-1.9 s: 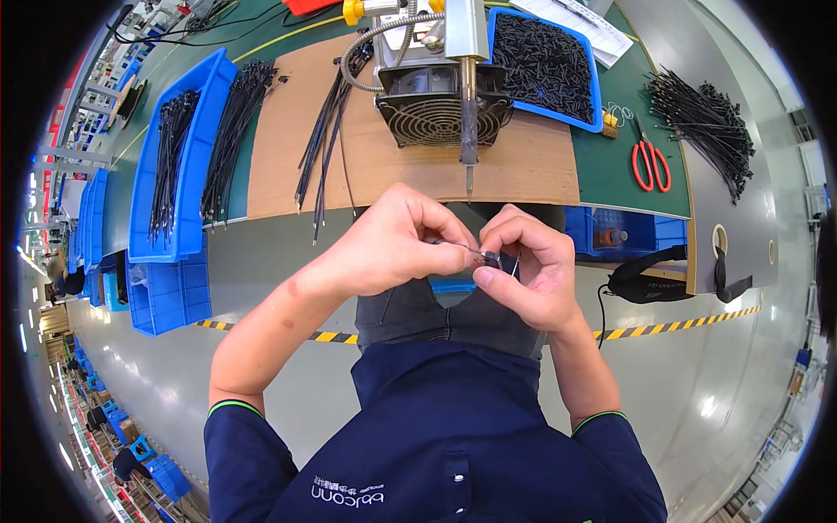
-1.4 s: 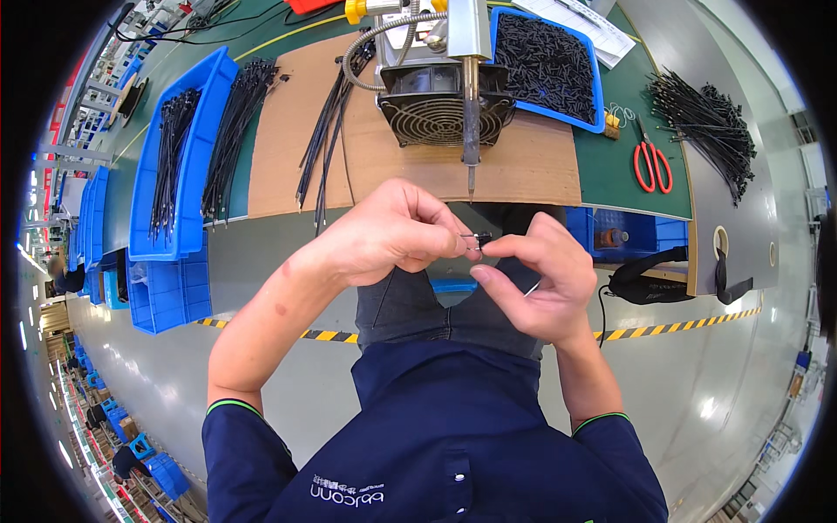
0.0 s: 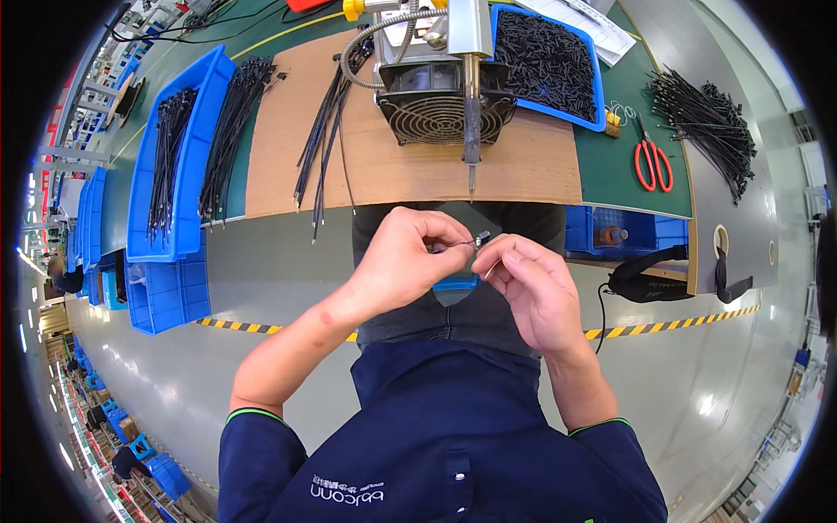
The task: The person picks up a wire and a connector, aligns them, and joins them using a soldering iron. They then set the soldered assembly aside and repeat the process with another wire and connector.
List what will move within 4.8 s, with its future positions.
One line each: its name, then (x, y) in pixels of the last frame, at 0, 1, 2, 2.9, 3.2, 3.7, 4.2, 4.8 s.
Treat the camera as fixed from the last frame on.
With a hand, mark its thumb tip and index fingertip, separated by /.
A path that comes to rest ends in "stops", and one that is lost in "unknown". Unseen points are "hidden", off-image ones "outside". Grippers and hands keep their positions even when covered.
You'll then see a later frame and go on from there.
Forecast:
black cable with connector: (464, 243) (459, 248) (465, 232) (464, 237) (463, 233) (461, 221) (460, 210) (459, 202)
thin silver solder wire: (493, 268) (482, 256) (494, 251) (484, 246) (483, 243) (480, 233) (480, 219) (479, 212)
left hand: (462, 253)/(465, 253) (455, 256)/(460, 255) (459, 240)/(460, 243) (454, 246)/(456, 244) (455, 240)/(458, 238) (452, 229)/(459, 229) (456, 218)/(461, 212) (455, 210)/(461, 206)
right hand: (491, 254)/(476, 263) (484, 265)/(485, 260) (494, 261)/(499, 263) (485, 258)/(493, 260) (484, 255)/(492, 261) (482, 244)/(490, 248) (482, 230)/(489, 234) (481, 224)/(487, 226)

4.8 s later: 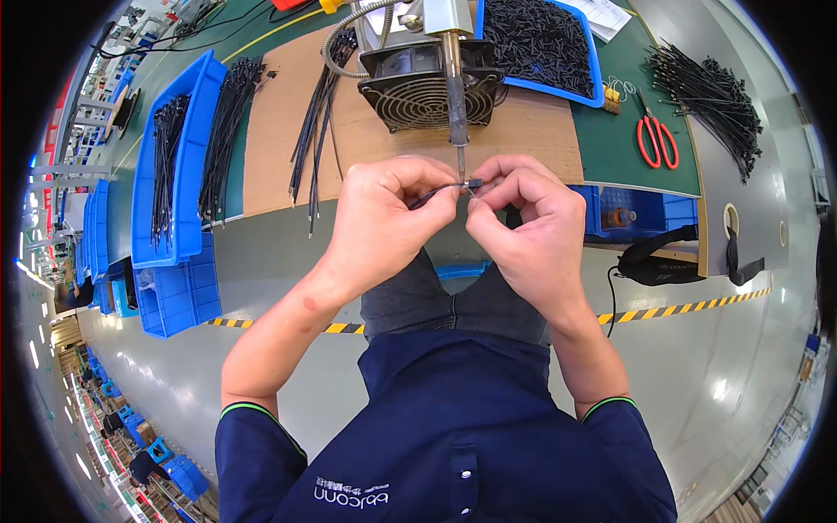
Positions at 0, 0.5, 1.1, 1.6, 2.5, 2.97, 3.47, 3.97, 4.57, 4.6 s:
black cable with connector: (451, 186) (452, 184) (452, 185) (454, 204) (451, 239) (251, 102) (291, 106) hidden hidden hidden
thin silver solder wire: (472, 195) (469, 192) (468, 193) (471, 213) (498, 210) (472, 254) (473, 254) hidden hidden hidden
left hand: (448, 194)/(453, 190) (445, 194)/(451, 190) (444, 195)/(449, 191) (447, 213)/(454, 211) (435, 246)/(437, 266) (245, 125)/(250, 133) (289, 64)/(287, 66) (291, 81)/(286, 87) (335, 40)/(325, 47) (339, 35)/(328, 43)
right hand: (475, 207)/(481, 209) (472, 204)/(477, 206) (471, 207)/(475, 209) (473, 225)/(480, 224) (474, 234)/(474, 238) (469, 236)/(469, 240) (474, 239)/(475, 244) (476, 242)/(476, 249) (485, 245)/(484, 251) (485, 245)/(485, 252)

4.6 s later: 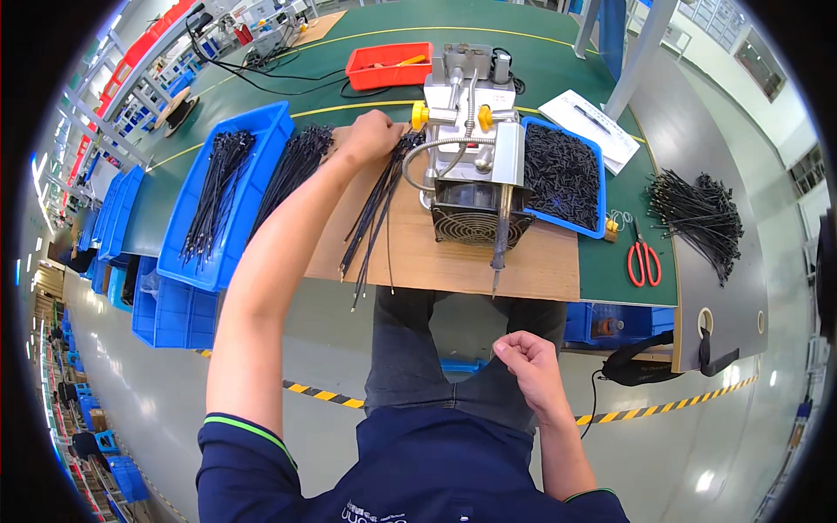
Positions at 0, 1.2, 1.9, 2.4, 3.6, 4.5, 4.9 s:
black cable with connector: (391, 162) (399, 306) (460, 329) (464, 339) (474, 345) stops
small black sleeved component: hidden (564, 189) (477, 339) (475, 342) (485, 344) hidden hidden
left hand: (402, 136)/(389, 139) (393, 311)/(397, 313) (455, 339)/(455, 338) (469, 350)/(467, 353) (473, 358)/(474, 345) (477, 352)/(471, 357) (474, 352)/(478, 353)
right hand: (494, 345)/(493, 350) (556, 193)/(561, 195) (487, 345)/(484, 337) (490, 340)/(485, 334) (496, 346)/(496, 333) (498, 349)/(501, 343) (496, 349)/(498, 344)

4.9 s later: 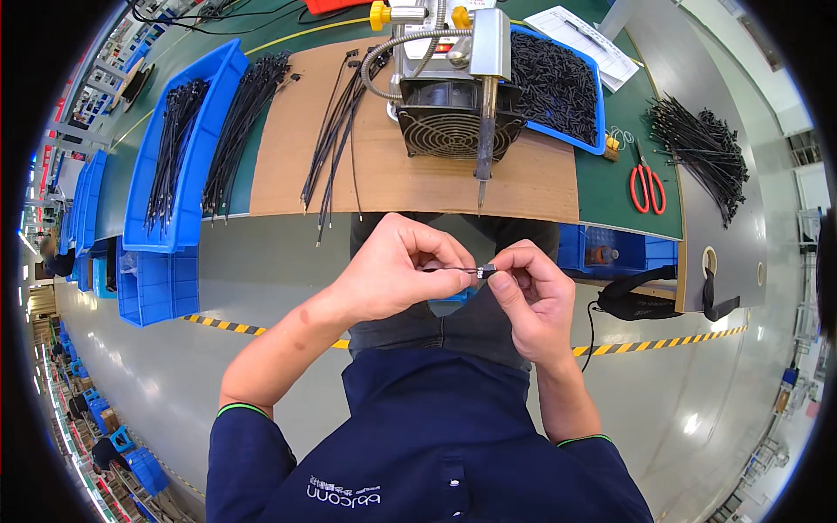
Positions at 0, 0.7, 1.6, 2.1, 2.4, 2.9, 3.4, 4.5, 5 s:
black cable with connector: (458, 271) (457, 264) (458, 230) (462, 225) (461, 224) (460, 217) (460, 216) (465, 229) (468, 242)
thin silver solder wire: hidden hidden (523, 238) (486, 242) (486, 238) (485, 229) (485, 227) (485, 242) (510, 234)
left hand: (460, 282)/(464, 284) (455, 277)/(462, 276) (453, 238)/(455, 241) (457, 235)/(459, 233) (458, 234)/(458, 231) (455, 229)/(457, 230) (453, 227)/(457, 229) (457, 239)/(460, 235) (460, 253)/(461, 251)
right hand: (485, 278)/(488, 271) (484, 273)/(487, 265) (520, 251)/(513, 240) (495, 257)/(499, 252) (492, 253)/(497, 250) (491, 244)/(495, 241) (490, 240)/(494, 240) (491, 253)/(495, 251) (498, 252)/(502, 241)

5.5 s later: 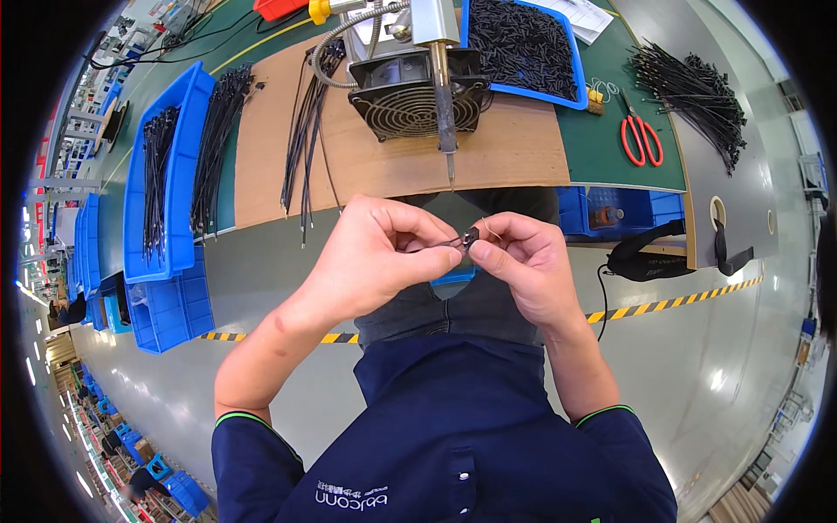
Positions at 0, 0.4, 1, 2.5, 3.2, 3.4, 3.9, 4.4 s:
black cable with connector: (451, 241) (455, 247) (423, 252) hidden hidden hidden hidden hidden
black cable with connector: hidden hidden hidden (309, 180) (426, 254) (421, 252) (426, 243) (442, 254)
thin silver solder wire: (489, 233) (475, 238) hidden hidden hidden hidden hidden (462, 256)
small black sleeved component: hidden hidden hidden hidden hidden (522, 66) (503, 204) (458, 255)
left hand: (446, 257)/(448, 253) (437, 260)/(449, 259) (389, 275)/(391, 272) (304, 192)/(305, 195) (422, 268)/(424, 275) (418, 267)/(420, 271) (421, 255)/(419, 259) (438, 269)/(436, 271)
right hand: (472, 249)/(466, 234) (474, 253)/(463, 251) (458, 263)/(460, 250) (478, 244)/(472, 237) (532, 68)/(535, 70) (523, 66)/(528, 69) (505, 201)/(505, 193) (474, 260)/(470, 250)

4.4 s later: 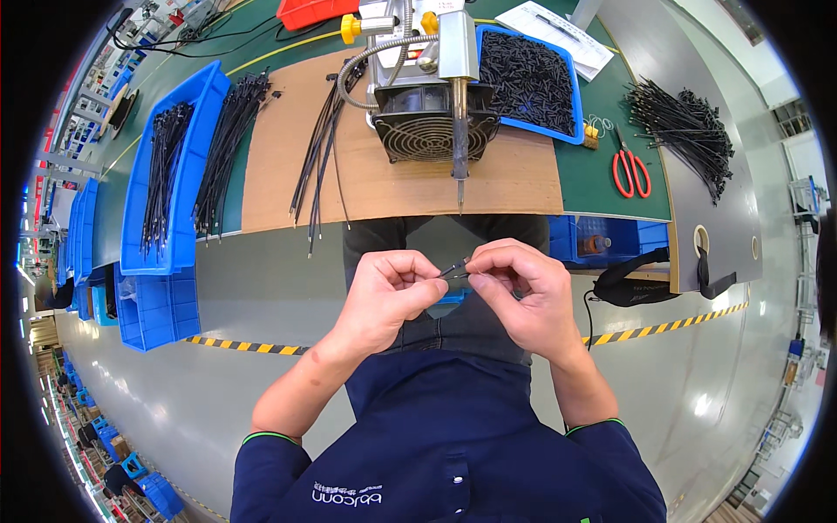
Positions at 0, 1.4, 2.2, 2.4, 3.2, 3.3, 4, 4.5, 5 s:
black cable with connector: (445, 273) (450, 281) (448, 274) (449, 273) (448, 259) (448, 252) (445, 231) (448, 228) (450, 223)
thin silver solder wire: (463, 276) hidden hidden hidden (499, 260) (511, 248) (478, 252) (468, 240) (468, 235)
left hand: (440, 287)/(438, 288) (454, 295)/(458, 288) (447, 283)/(448, 283) (447, 285)/(446, 286) (444, 268)/(449, 266) (443, 262)/(448, 259) (439, 242)/(446, 238) (444, 237)/(445, 234) (446, 233)/(446, 230)
right hand: (474, 280)/(471, 270) (477, 280)/(474, 260) (473, 282)/(472, 272) (473, 281)/(473, 270) (478, 277)/(480, 254) (493, 266)/(497, 245) (491, 264)/(487, 262) (477, 252)/(483, 249) (479, 246)/(483, 242)

